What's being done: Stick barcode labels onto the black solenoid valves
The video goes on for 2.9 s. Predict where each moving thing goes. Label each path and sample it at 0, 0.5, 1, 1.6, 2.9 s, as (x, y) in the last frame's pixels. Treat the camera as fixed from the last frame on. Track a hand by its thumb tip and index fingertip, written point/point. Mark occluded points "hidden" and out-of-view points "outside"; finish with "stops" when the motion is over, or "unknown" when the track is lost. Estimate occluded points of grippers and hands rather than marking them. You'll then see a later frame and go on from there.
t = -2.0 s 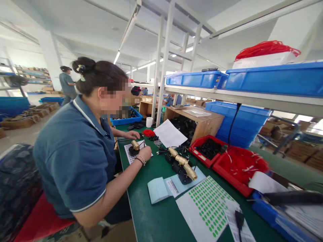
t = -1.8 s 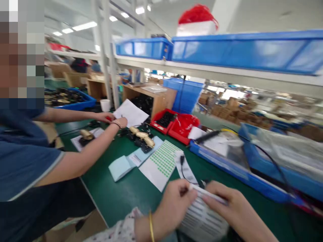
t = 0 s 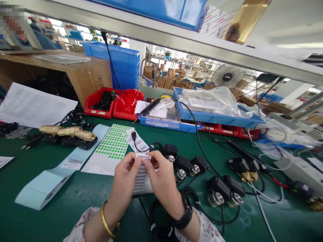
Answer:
white barcode label sheet: (142, 174) (148, 166) (152, 160) (147, 188) (113, 174)
small white barcode label: hidden hidden hidden (155, 151) (165, 140)
left hand: (143, 158)/(144, 163) (148, 165)/(145, 172) (149, 168)/(146, 174) (147, 166)/(143, 173) (142, 152)/(117, 136)
right hand: (145, 160)/(144, 161) (151, 156)/(157, 151) (160, 151)/(158, 151) (157, 153)/(157, 159) (157, 153)/(166, 146)

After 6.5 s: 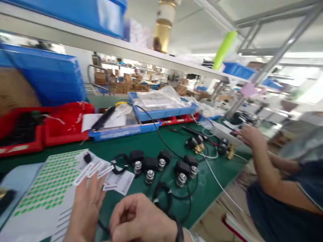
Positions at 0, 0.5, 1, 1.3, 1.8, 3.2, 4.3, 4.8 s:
black solenoid valve with steel fitting: (191, 165) (191, 165) (198, 166) (202, 175) stops
small white barcode label: hidden hidden hidden hidden (227, 174) (205, 171) stops
small white barcode label: (94, 169) (161, 153) (191, 146) (196, 148) hidden hidden hidden hidden
right hand: outside/(112, 231) (205, 168)/(209, 151) (203, 169)/(212, 154) (210, 179)/(222, 162) (225, 178)/(226, 173) (211, 171)/(210, 174) stops

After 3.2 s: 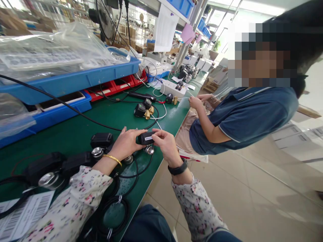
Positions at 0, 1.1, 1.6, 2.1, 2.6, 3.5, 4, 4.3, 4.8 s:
left hand: (146, 145)/(148, 131) (146, 145)/(148, 132) (145, 145)/(147, 132) (145, 145)/(148, 132) (144, 145)/(148, 131) (145, 145)/(147, 132) (149, 136)/(148, 129) stops

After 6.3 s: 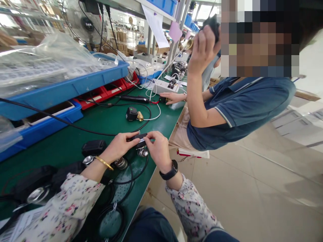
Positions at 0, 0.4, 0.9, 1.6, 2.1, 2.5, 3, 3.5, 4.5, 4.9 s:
black solenoid valve with steel fitting: (142, 145) (142, 145) (142, 144) (142, 144) (142, 144) (142, 143) (141, 145) (142, 145) (145, 133) (145, 133)
small white barcode label: (141, 145) (141, 145) (141, 144) (141, 144) (140, 140) (142, 141) (142, 141) (141, 141) (147, 128) (147, 128)
small white barcode label: hidden hidden hidden hidden hidden hidden hidden hidden (94, 140) (113, 140)
small white barcode label: hidden hidden hidden hidden hidden hidden hidden hidden (30, 118) (23, 138)
small white barcode label: hidden hidden hidden hidden hidden hidden hidden hidden (58, 122) (41, 148)
left hand: (141, 139)/(139, 132) (142, 139)/(140, 132) (141, 140)/(140, 132) (141, 140)/(140, 132) (139, 137)/(134, 125) (142, 141)/(131, 122) (140, 139)/(129, 122) (136, 133)/(127, 120) (91, 150)/(31, 125) (69, 165)/(14, 146)
right hand: (146, 138)/(146, 140) (147, 139)/(147, 141) (146, 138)/(145, 140) (147, 139)/(149, 138) (145, 137)/(145, 132) (147, 135)/(145, 132) (145, 136)/(144, 130) (147, 136)/(145, 130) (108, 143)/(110, 146) (113, 162)/(119, 142)

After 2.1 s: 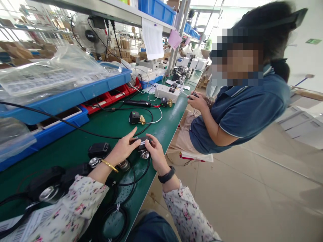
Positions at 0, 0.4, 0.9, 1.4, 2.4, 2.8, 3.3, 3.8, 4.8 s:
black solenoid valve with steel fitting: (144, 147) (144, 146) (143, 148) (144, 147) (148, 136) stops
black solenoid valve with steel fitting: (124, 165) (124, 165) (124, 165) (124, 165) (124, 165) (120, 160) (122, 162) stops
small white barcode label: (143, 143) (144, 144) (144, 144) (143, 144) (150, 131) stops
small white barcode label: hidden hidden hidden hidden (100, 142) (117, 143) hidden hidden (117, 160)
small white barcode label: hidden hidden hidden hidden (48, 123) (41, 140) hidden hidden (96, 145)
small white barcode label: hidden hidden hidden hidden (71, 126) (55, 148) (87, 152) (106, 154) (111, 150)
left hand: (141, 140)/(137, 128) (144, 144)/(134, 126) (142, 142)/(131, 126) (138, 136)/(130, 124) (98, 151)/(49, 129) (78, 165)/(34, 147) unknown
right hand: (147, 140)/(147, 135) (149, 138)/(147, 135) (147, 139)/(146, 133) (149, 138)/(147, 133) (112, 145)/(114, 148) (117, 164)/(123, 145) unknown

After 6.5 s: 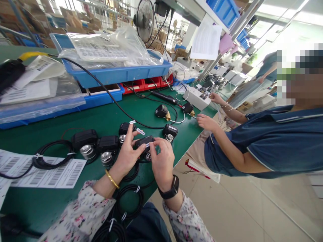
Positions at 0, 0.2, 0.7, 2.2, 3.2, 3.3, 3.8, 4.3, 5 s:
small white barcode label: (132, 122) (132, 122) (132, 122) hidden hidden hidden hidden hidden (141, 129)
left hand: (147, 144)/(132, 124) (146, 144)/(132, 124) (147, 145)/(131, 124) (144, 141)/(139, 130) (138, 140)/(139, 131) (136, 139)/(139, 131) (141, 141)/(139, 132) stops
right hand: (152, 144)/(152, 146) (152, 144)/(152, 146) (157, 140)/(164, 139) (148, 143)/(152, 137) (151, 143)/(154, 138) (151, 143)/(154, 138) (149, 142)/(152, 138) (153, 139)/(152, 136) (161, 140)/(161, 140)

